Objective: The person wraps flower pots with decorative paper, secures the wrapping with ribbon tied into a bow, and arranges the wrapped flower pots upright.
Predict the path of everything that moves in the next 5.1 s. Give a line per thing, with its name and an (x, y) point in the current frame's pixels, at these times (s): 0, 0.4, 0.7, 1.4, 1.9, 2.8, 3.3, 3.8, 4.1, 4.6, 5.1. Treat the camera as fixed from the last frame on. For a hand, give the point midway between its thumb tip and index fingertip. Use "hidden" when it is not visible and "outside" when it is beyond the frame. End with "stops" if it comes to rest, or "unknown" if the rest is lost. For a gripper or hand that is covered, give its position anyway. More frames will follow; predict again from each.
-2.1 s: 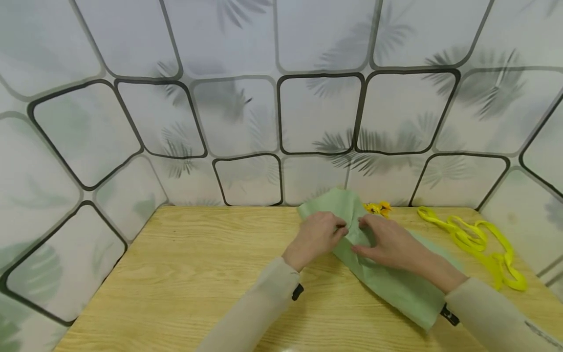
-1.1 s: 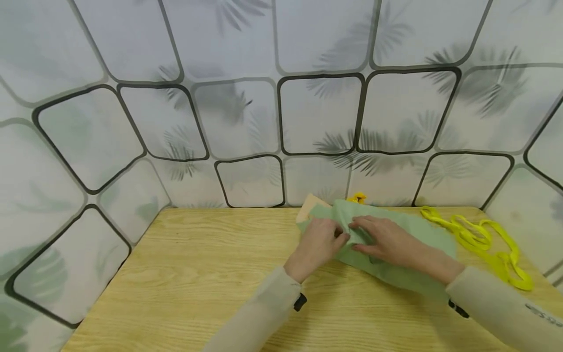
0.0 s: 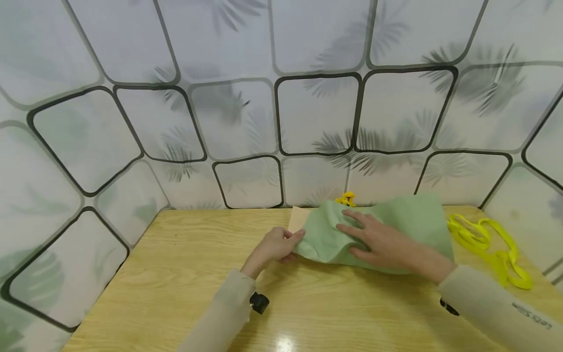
green wrapping paper: (374, 233) (370, 232) (369, 233) (352, 245) (354, 241) (354, 248) (356, 247) (360, 245) (361, 243) (347, 252) (350, 247)
pot of yellow flowers: (346, 199) (345, 199) (344, 199) (326, 209) (334, 204) (331, 209) (330, 208) (331, 207) (331, 207) (322, 209) (317, 207)
left hand: (301, 240) (293, 241) (295, 237) (280, 260) (281, 247) (283, 235) (293, 228) (305, 226) (304, 226) (293, 227) (299, 230)
right hand: (341, 236) (340, 236) (336, 237) (320, 252) (319, 247) (313, 252) (314, 250) (320, 249) (331, 248) (325, 256) (319, 258)

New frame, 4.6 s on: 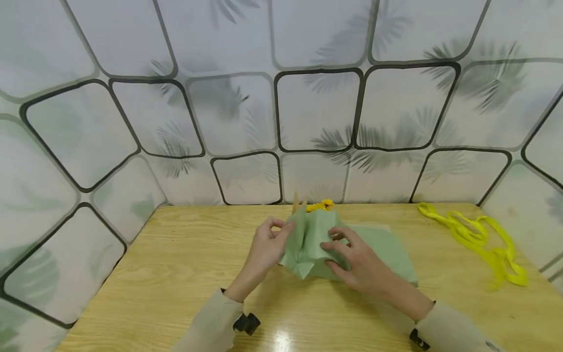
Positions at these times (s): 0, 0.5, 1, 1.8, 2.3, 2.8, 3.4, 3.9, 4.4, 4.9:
left hand: (292, 224) (298, 228) (301, 228) (316, 233) (315, 244) (317, 247) (318, 248) (319, 250) (327, 250) (331, 253)
right hand: (324, 254) (318, 255) (319, 256) (319, 249) (327, 255) (320, 246) (321, 246) (351, 227) (386, 233) (386, 225)

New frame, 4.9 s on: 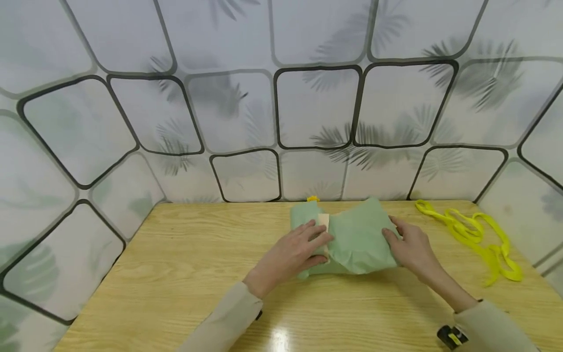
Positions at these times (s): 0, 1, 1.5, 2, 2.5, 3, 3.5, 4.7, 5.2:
green wrapping paper: (345, 241) (336, 237) (325, 239) (319, 239) (318, 240) (316, 236) (314, 235) stops
left hand: (330, 250) (329, 250) (321, 249) (315, 246) (308, 252) (310, 252) (302, 226) (298, 232) (300, 231)
right hand: (385, 222) (354, 213) (337, 215) (327, 219) (319, 224) (315, 227) (314, 235) (322, 260) (314, 252)

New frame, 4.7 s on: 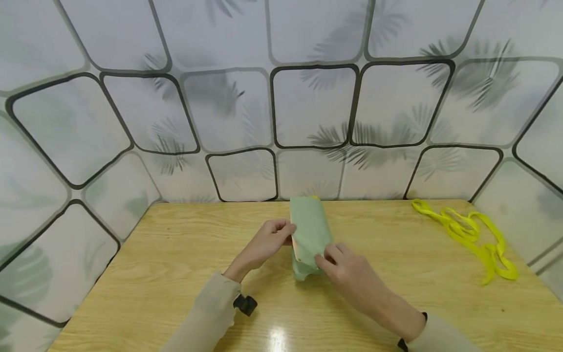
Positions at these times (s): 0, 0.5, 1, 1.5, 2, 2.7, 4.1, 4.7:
left hand: (295, 232) (297, 231) (298, 237) (298, 240) (297, 235) (305, 254) (306, 257) (308, 243)
right hand: (319, 260) (311, 252) (308, 249) (317, 244) (315, 247) (320, 253) (320, 253) (316, 247)

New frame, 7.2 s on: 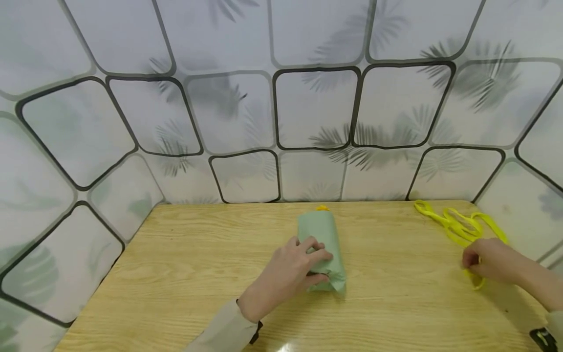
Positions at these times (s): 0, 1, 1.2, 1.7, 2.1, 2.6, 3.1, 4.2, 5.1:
yellow ribbon: hidden (443, 216) (484, 215) (443, 227) (448, 239) (449, 243) (414, 239) (406, 214) (406, 214)
left hand: (330, 270) (330, 270) (330, 270) (330, 270) (330, 270) (330, 270) (330, 270) (331, 270) (316, 271)

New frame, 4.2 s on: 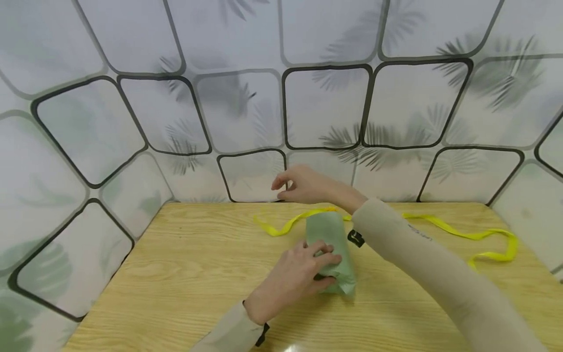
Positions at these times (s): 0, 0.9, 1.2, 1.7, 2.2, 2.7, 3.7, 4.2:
yellow ribbon: (418, 218) (418, 218) (418, 218) (418, 218) (418, 218) (417, 217) (396, 219) (380, 216)
left hand: (339, 272) (324, 273) (316, 273) (314, 274) (293, 243) (281, 238) (236, 242) (215, 241)
right hand: (278, 195) (336, 271) (327, 274) (320, 272) stops

